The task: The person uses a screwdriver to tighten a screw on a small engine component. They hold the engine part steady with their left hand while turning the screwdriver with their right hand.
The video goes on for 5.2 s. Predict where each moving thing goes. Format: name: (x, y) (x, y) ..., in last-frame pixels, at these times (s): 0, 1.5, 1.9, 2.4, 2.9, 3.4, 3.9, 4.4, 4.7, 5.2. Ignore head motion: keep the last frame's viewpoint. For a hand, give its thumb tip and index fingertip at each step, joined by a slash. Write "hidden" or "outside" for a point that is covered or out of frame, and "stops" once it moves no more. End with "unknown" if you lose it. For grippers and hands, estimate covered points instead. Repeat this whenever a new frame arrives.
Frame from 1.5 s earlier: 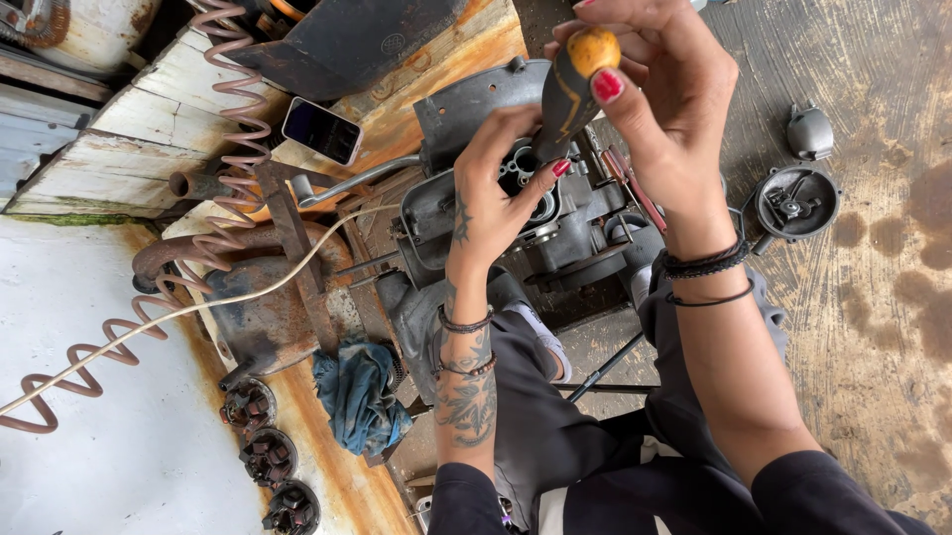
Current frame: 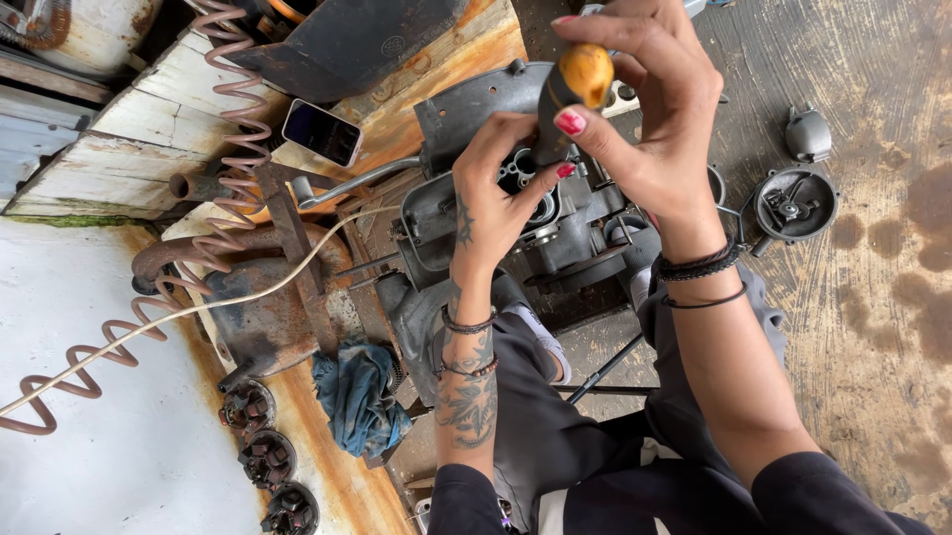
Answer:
orange and black screwdriver: (570, 101) (565, 94) (572, 102) (575, 96) (570, 88) (575, 79) (574, 82) (580, 86) stops
left hand: (570, 160)/(549, 130) (556, 149)/(550, 120) (566, 155)/(551, 134) (563, 154)/(549, 127) (556, 153)/(545, 127) (559, 157)/(546, 115) (545, 146)/(539, 123) stops
right hand: (562, 110)/(564, 35) (566, 91)/(576, 32) (570, 103)/(579, 50) (580, 92)/(585, 38) (580, 79)/(596, 28) (572, 76)/(602, 21) (568, 94)/(588, 16) (561, 102)/(603, 23) (554, 96)/(611, 25) (552, 96)/(615, 30)

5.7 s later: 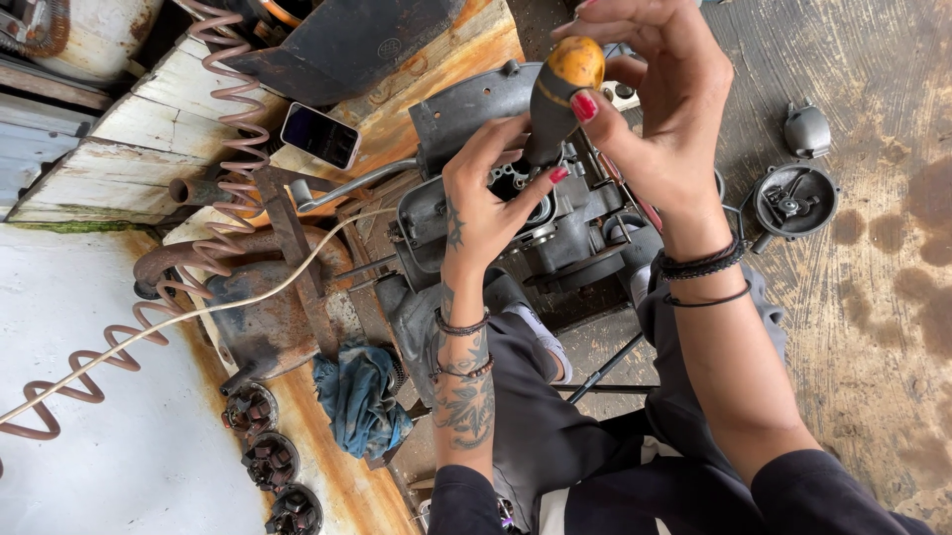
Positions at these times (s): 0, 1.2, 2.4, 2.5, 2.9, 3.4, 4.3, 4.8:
orange and black screwdriver: (561, 98) (554, 119) (403, 87) (407, 84) (379, 95) (381, 87) (525, 82) (508, 123)
left hand: (562, 165)/(542, 118) (553, 158)/(537, 137) (461, 119)/(440, 101) (466, 118)/(445, 102) (447, 129)/(418, 104) (450, 125)/(421, 97) (525, 142)/(524, 128) (519, 170)/(508, 145)
right hand: (579, 86)/(595, 20) (556, 129)/(563, 67) (530, 178)/(534, 171) (545, 163)/(551, 147) (784, 175)/(780, 171) (808, 216)/(815, 210) (494, 108)/(511, 46) (446, 116)/(453, 119)

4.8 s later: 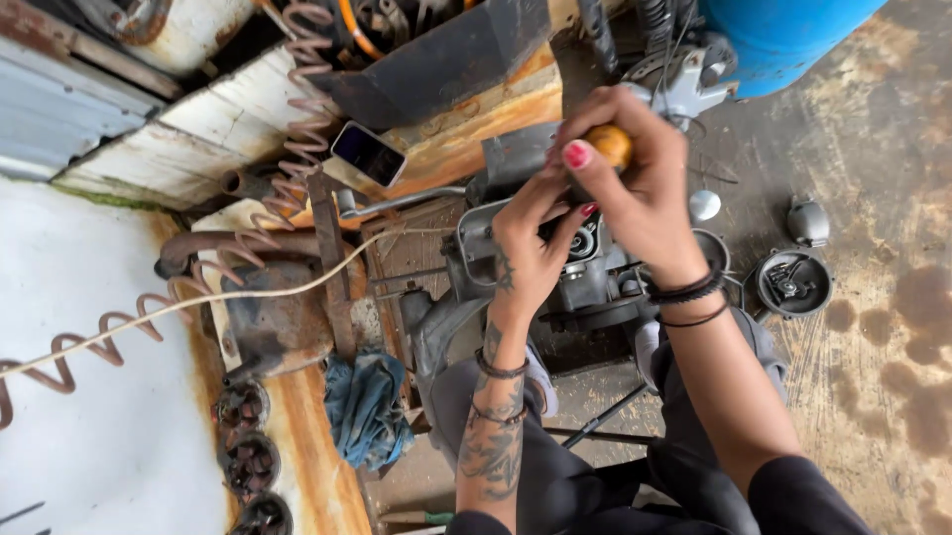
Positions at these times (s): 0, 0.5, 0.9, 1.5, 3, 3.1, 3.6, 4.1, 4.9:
orange and black screwdriver: (598, 160) (616, 147) (608, 154) (616, 154) (628, 178) (634, 177) (642, 169) (631, 166) (620, 160)
left hand: (588, 204)/(580, 182) (592, 199)/(588, 177) (590, 198)/(582, 185) (595, 198)/(587, 180) (610, 207)/(603, 204) (610, 207)/(606, 204) (615, 202)/(609, 199) (608, 199)/(600, 201) (599, 199)/(599, 192)
right hand: (568, 143)/(564, 148) (596, 109)/(598, 135) (583, 113)/(588, 144) (598, 113)/(606, 143) (620, 152)/(622, 178) (624, 159)/(628, 184) (629, 137)/(631, 167) (622, 128)/(615, 157) (618, 118)/(617, 113)

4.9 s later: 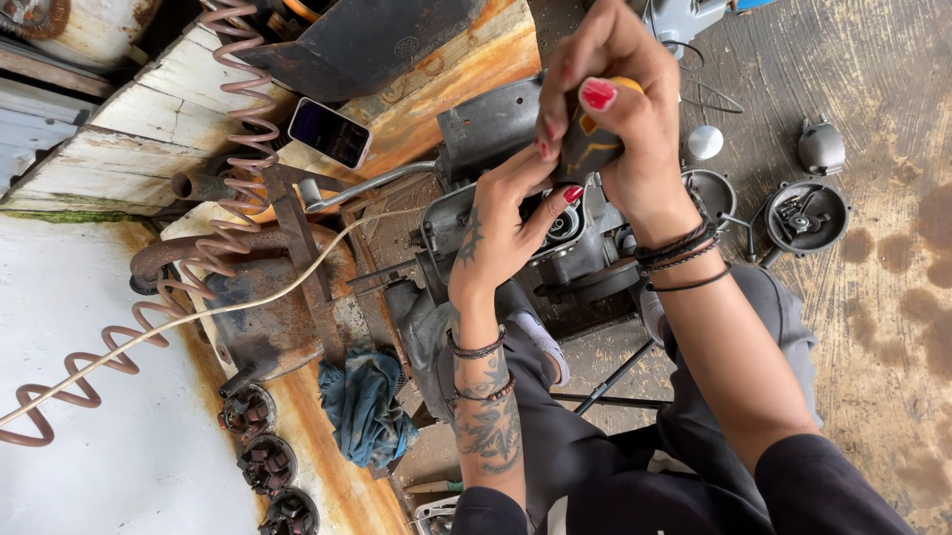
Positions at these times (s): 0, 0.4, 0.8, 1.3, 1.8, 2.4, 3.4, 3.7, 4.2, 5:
orange and black screwdriver: (593, 137) (584, 116) (567, 145) (611, 123) (623, 117) (603, 113) (610, 120) (620, 115) (602, 106) (582, 132)
left hand: (574, 182)/(575, 171) (579, 176)/(573, 142) (577, 186)/(561, 178) (604, 179)/(567, 155) (592, 181)/(574, 156) (561, 174)/(570, 134) (577, 172)/(580, 126) (587, 179)/(581, 141) (564, 171)/(568, 131) (583, 177)/(568, 159)
right hand: (580, 92)/(582, 81) (564, 60)/(585, 58) (583, 115)/(520, 104) (563, 127)/(593, 68) (573, 112)/(577, 28) (565, 142)/(619, 36) (633, 114)/(606, 80) (570, 119)/(587, 72) (612, 100)/(596, 46) (570, 143)/(572, 99)

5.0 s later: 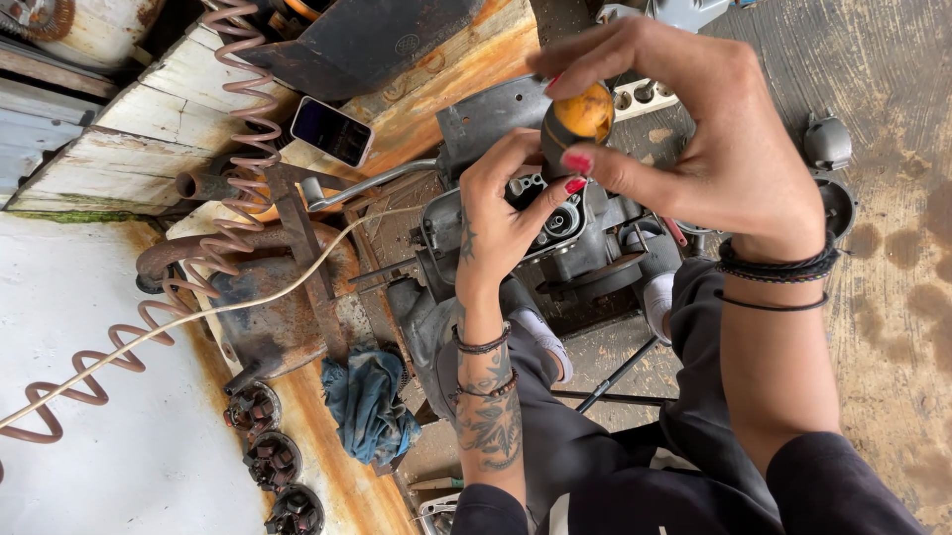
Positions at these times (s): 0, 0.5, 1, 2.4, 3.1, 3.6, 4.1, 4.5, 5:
orange and black screwdriver: (573, 131) (575, 121) (569, 115) (584, 126) (600, 105) (602, 124) (601, 109) (594, 124) (594, 122)
left hand: (577, 176)/(562, 157) (577, 176)/(564, 143) (572, 173)/(569, 149) (598, 174)/(570, 142) (574, 165)/(570, 131) (590, 173)/(559, 149) (575, 166)/(570, 136) (589, 178)/(553, 150) (588, 176)/(569, 141)
right hand: (559, 143)/(560, 99) (576, 118)/(565, 87) (593, 96)/(570, 75) (567, 127)/(545, 62) (586, 105)/(567, 41) (553, 126)/(552, 30) (586, 116)/(563, 62) (552, 154)/(574, 45) (566, 136)/(572, 50)

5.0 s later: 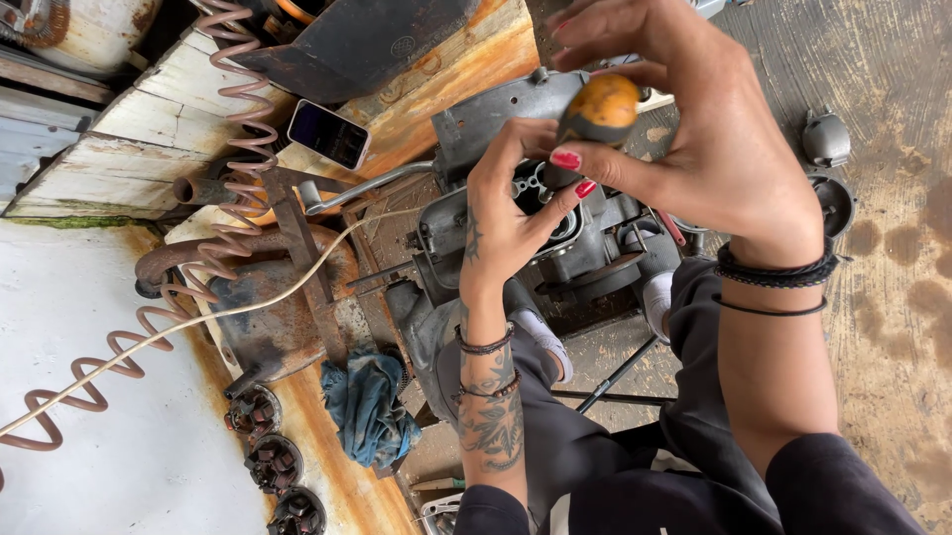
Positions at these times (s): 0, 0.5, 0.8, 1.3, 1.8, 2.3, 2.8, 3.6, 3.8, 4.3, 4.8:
orange and black screwdriver: (591, 125) (580, 110) (588, 120) (563, 134) (569, 110) (583, 111) (581, 117) (582, 120) (587, 132) (585, 118) (587, 111)
left hand: (585, 179)/(566, 143) (576, 169)/(565, 131) (594, 173)/(571, 138) (583, 183)/(562, 150) (571, 176)/(563, 146) (591, 182)/(567, 147) (578, 179)/(573, 148) (578, 177)/(571, 151) (592, 185)/(564, 159) (574, 175)/(564, 146) (568, 170)/(563, 141)
right hand: (562, 140)/(567, 54) (570, 131)/(569, 49) (581, 128)/(558, 56) (548, 146)/(553, 55) (597, 95)/(571, 37) (611, 115)/(561, 53) (608, 134)/(550, 82) (624, 127)/(570, 72) (566, 128)/(560, 86) (613, 102)/(567, 64) (602, 101)/(556, 70)

